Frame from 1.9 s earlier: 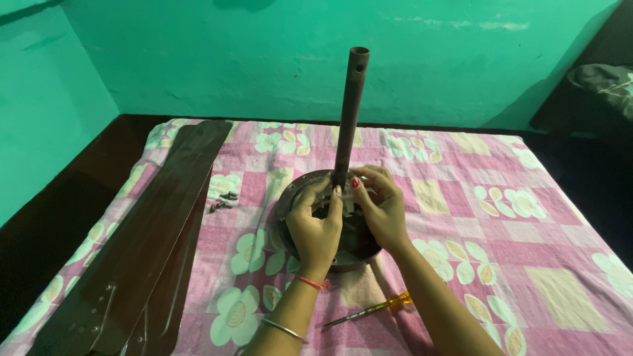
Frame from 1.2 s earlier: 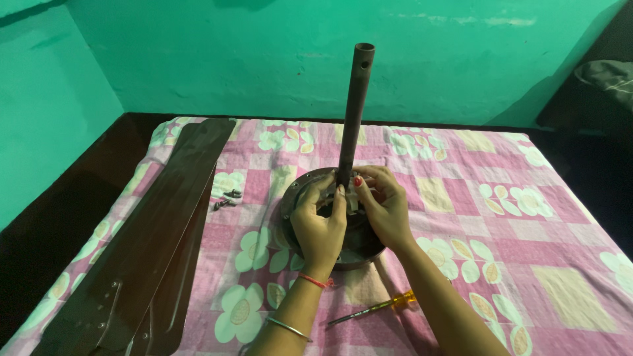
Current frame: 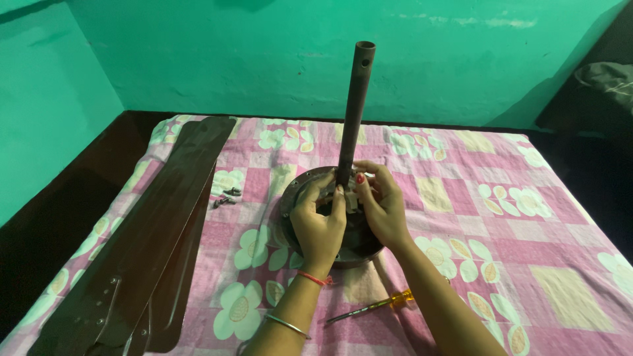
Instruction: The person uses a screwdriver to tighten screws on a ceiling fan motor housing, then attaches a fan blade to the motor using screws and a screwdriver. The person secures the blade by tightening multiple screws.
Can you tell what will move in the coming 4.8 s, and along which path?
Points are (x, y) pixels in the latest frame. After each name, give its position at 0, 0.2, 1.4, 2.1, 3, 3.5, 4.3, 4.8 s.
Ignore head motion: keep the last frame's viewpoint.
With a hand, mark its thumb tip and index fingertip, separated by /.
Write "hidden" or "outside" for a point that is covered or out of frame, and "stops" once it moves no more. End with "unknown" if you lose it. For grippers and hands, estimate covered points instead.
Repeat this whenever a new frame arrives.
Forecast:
left hand: (339, 187)/(334, 174) (340, 187)/(335, 173) (339, 189)/(335, 175) (338, 190)/(334, 176) (336, 189)/(335, 175) (335, 191)/(336, 176) (286, 195)/(289, 193) (283, 190)/(289, 185)
right hand: (358, 179)/(355, 166) (354, 183)/(353, 170) (356, 181)/(356, 169) (356, 180)/(351, 171) (355, 178)/(353, 175) (357, 176)/(353, 179) (390, 197)/(377, 212) (391, 195)/(380, 212)

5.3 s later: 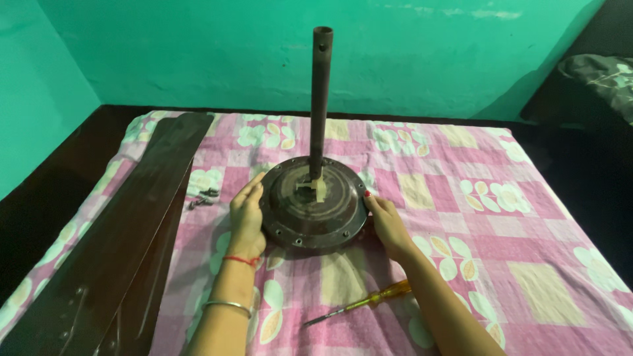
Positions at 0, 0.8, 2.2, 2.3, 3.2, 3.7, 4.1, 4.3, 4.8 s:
brown fan blade: (117, 239) (117, 239) (124, 222) (126, 200) (354, 157) (448, 220) (491, 216) (494, 226) (506, 215)
left hand: (259, 185)/(266, 173) (248, 195)/(244, 186) (167, 240)/(91, 214) (167, 238)/(79, 210) (268, 310)/(127, 203) (400, 310)/(395, 194) (394, 259)/(416, 221) (408, 275)/(428, 245) (449, 246)/(458, 227)
right hand: (368, 196)/(356, 209) (335, 218)/(335, 207) (184, 252)/(157, 215) (186, 245)/(150, 212) (322, 288)/(173, 170) (426, 283)/(405, 179) (469, 265)/(468, 171) (485, 276)/(481, 184) (518, 255)/(491, 176)

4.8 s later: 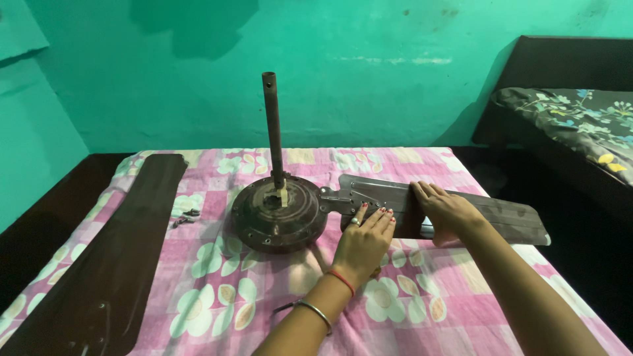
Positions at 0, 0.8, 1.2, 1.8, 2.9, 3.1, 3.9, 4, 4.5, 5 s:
brown fan blade: (435, 212) (418, 202) (421, 202) (421, 199) (415, 206) stops
left hand: (384, 234)/(390, 218) (383, 218)/(384, 205) (383, 218)/(384, 204) (384, 221)/(387, 204) (260, 253)/(253, 227) (204, 255)/(188, 233) (156, 236)/(161, 239) (161, 237)/(164, 239) (176, 232)/(172, 213) (181, 226)/(177, 215)
right hand: (444, 240)/(416, 179) (431, 219)/(397, 177) (408, 229)/(396, 183) (405, 222)/(397, 196) (401, 227)/(407, 204) (343, 230)/(345, 201) (214, 240)/(213, 231) (211, 243)/(208, 233) (191, 223)/(188, 209) (205, 221)/(196, 204)

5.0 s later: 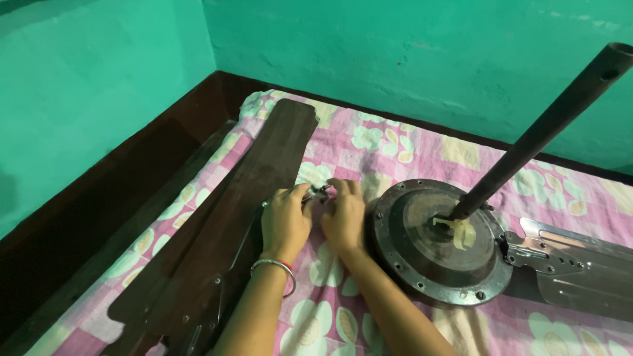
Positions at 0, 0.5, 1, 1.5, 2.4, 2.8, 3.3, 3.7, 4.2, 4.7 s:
pair of small dark screws: (310, 196) (304, 231) (297, 236) stops
small dark screw: (322, 192) (325, 190) (318, 190) (315, 194) (315, 216) stops
small dark screw: hidden hidden hidden hidden (322, 188) (322, 188) (311, 188) (314, 188) (369, 227) (545, 296)
left hand: (311, 203)/(309, 188) (302, 235)/(305, 227) (293, 207)/(294, 202) (294, 207)/(294, 200) (294, 204)/(294, 201) (294, 203)/(294, 200) (293, 202)/(292, 200) (295, 203)/(294, 198) (297, 201)/(295, 198) (435, 276)/(435, 270)
right hand: (335, 203)/(330, 181) (324, 201)/(325, 187) (318, 200)/(318, 187) (315, 200)/(315, 190) (333, 233)/(310, 218) (342, 193)/(324, 182) (314, 187)/(306, 181) (317, 188)/(313, 182) (377, 234)/(375, 220) (540, 299)/(546, 287)

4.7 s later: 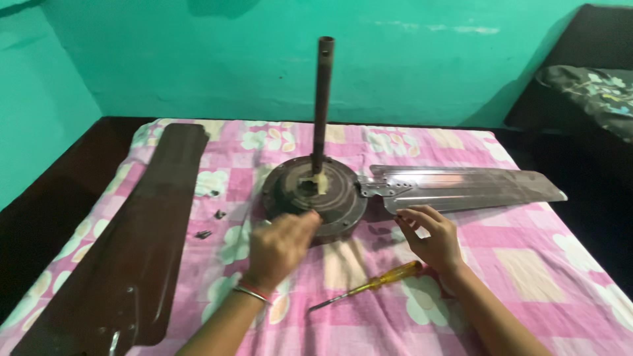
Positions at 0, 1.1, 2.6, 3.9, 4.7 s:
yellow-handled screwdriver: (371, 285) (382, 275) (372, 257) stops
small dark screw: (398, 217) (415, 210) (374, 171) (361, 176) (360, 178)
left hand: (314, 224)/(313, 219) (378, 284)/(376, 273) (402, 199)/(410, 204) (403, 210)/(408, 207) (406, 209)/(408, 210)
right hand: (399, 221)/(397, 210) (419, 214)/(419, 203) (380, 177)/(377, 168) (367, 179)/(362, 174) (374, 184)/(361, 179)

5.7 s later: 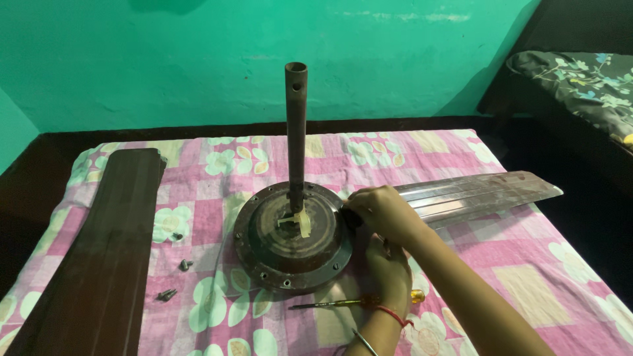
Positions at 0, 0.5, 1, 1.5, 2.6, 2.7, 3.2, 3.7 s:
brown fan blade: (455, 200) (458, 200) (450, 200) (471, 192) (477, 193) (477, 192) (467, 200) (461, 204)
left hand: (396, 230)/(398, 231) (404, 257)/(392, 256) (347, 195)/(350, 194) (348, 193)/(348, 191) (344, 198)/(347, 198) (340, 197)/(346, 199) stops
right hand: (352, 209)/(344, 204) (368, 207)/(368, 186) (439, 221)/(445, 219) (426, 209)/(429, 215) (427, 208)/(423, 210) (426, 207)/(421, 210) (426, 213)/(420, 213) (423, 214)/(456, 198)

